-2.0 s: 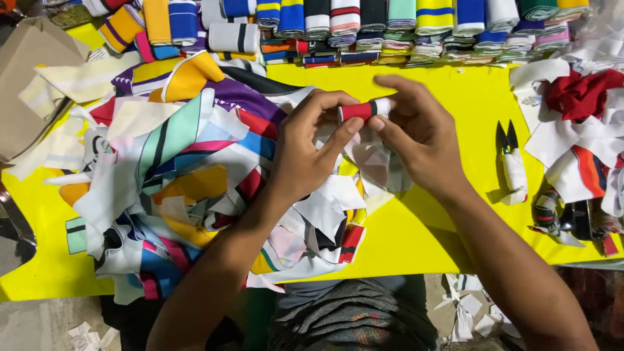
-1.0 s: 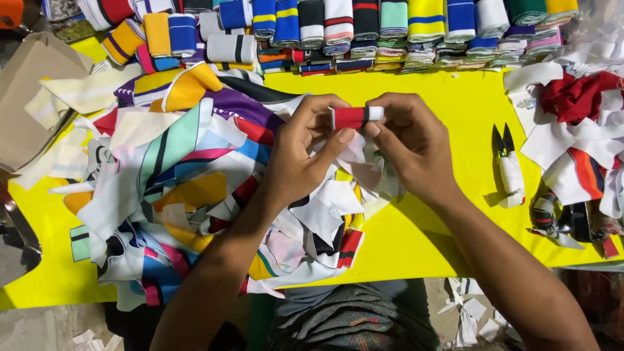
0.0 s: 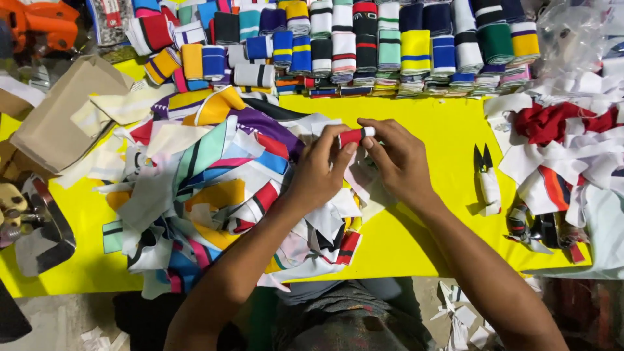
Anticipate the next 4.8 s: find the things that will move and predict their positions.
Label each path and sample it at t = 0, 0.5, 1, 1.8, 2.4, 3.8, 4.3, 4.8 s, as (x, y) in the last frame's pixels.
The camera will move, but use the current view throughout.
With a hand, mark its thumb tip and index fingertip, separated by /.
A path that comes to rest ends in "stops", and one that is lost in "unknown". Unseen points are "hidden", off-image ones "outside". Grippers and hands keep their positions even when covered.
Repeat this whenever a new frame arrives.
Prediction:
left hand: (351, 143)/(351, 129) (353, 148)/(352, 132) (349, 144)/(353, 130) (342, 144)/(342, 116) (350, 144)/(346, 128) (348, 140)/(349, 127) (350, 146)/(351, 130) (346, 146)/(348, 125)
right hand: (367, 139)/(360, 119) (368, 145)/(360, 132) (370, 144)/(369, 126) (362, 146)/(357, 131) (363, 144)/(361, 125) (364, 139)/(357, 120) (366, 141)/(360, 128) (369, 140)/(365, 122)

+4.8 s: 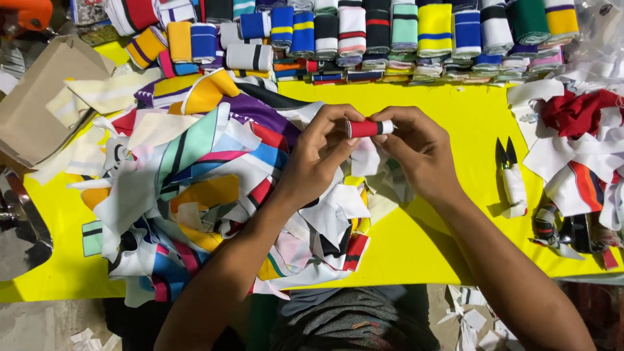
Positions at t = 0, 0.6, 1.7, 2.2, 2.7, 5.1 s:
red and white fabric strip with black stripe: (369, 129) (361, 129) (363, 130) (365, 130) (366, 128) (359, 18)
left hand: (355, 142)/(357, 118) (361, 144)/(356, 120) (361, 141)/(358, 122) (361, 141)/(357, 110) (362, 142)/(354, 111) (390, 44)/(395, 32)
right hand: (380, 135)/(376, 114) (377, 137)/(379, 99) (376, 135)/(370, 117) (383, 140)/(377, 123) (377, 134)/(381, 103) outside

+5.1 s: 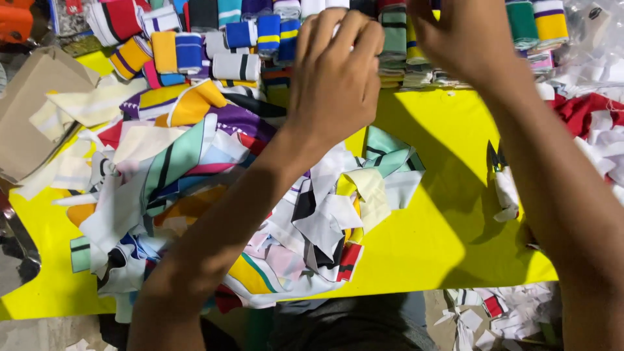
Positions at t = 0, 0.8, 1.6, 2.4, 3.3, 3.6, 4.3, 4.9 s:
mint green fabric strip with black stripe: (390, 158) (386, 164) (380, 172) (364, 166) (364, 148) stops
left hand: (372, 57)/(377, 46) (372, 182)/(361, 168) (389, 179)/(346, 191) (377, 163)/(348, 160) (352, 140)/(355, 129) (349, 145)/(354, 128) (354, 150)/(360, 130) (354, 145)/(353, 135)
right hand: (411, 5)/outside (396, 135)/(389, 122) (377, 147)/(373, 142) (371, 168)/(363, 166) (369, 153)/(364, 135) (374, 141)/(369, 126) (379, 142)/(366, 133) (371, 143)/(360, 135)

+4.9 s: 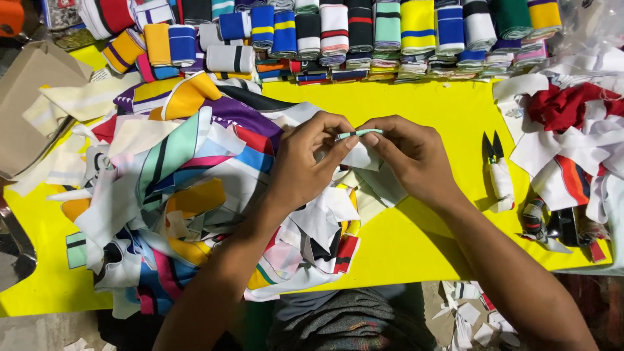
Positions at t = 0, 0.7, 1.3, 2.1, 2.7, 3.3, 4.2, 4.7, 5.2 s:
mint green fabric strip with black stripe: (361, 138) (362, 136) (366, 144) (360, 134) (362, 128) (367, 127) (366, 130) (367, 145) (360, 136)
left hand: (353, 139)/(352, 129) (351, 137)/(353, 128) (342, 140)/(353, 136) (352, 139)/(344, 120) (350, 134)/(348, 121) (349, 137)/(352, 123) (352, 139)/(355, 125) (341, 144)/(355, 134) (359, 145)/(352, 118)
right hand: (370, 138)/(359, 129) (374, 141)/(364, 127) (386, 132)/(381, 124) (368, 145)/(363, 131) (374, 140)/(369, 129) (379, 138)/(373, 125) (380, 131)/(369, 118) (394, 142)/(371, 131) (374, 140)/(370, 127)

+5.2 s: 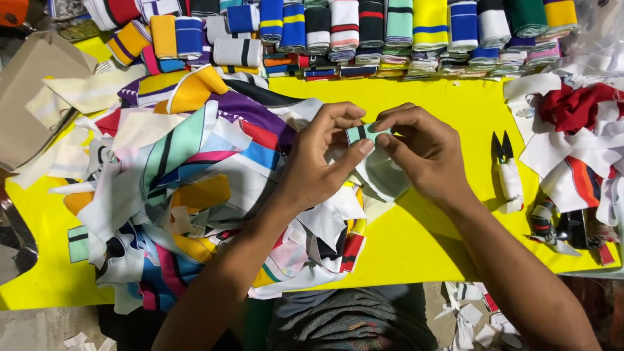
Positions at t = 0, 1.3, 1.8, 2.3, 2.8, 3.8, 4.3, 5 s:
left hand: (368, 143)/(361, 116) (346, 140)/(362, 136) (367, 140)/(359, 114) (365, 138)/(361, 124) (362, 140)/(360, 124) (359, 131)/(354, 110) (361, 132)/(359, 129) (362, 136)/(363, 122)
right hand: (383, 138)/(379, 125) (410, 146)/(386, 121) (381, 133)/(378, 120) (380, 134)/(376, 123) (381, 133)/(378, 118) (376, 133)/(365, 127) (385, 130)/(377, 124) (383, 134)/(378, 122)

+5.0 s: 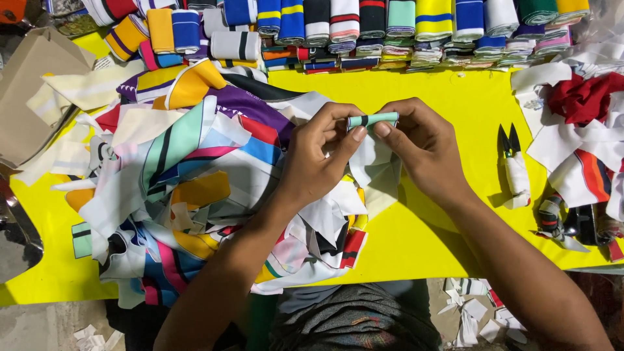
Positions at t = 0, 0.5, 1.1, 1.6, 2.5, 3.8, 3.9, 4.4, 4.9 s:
left hand: (361, 131)/(361, 117) (348, 136)/(365, 124) (360, 135)/(362, 112) (359, 133)/(360, 119) stops

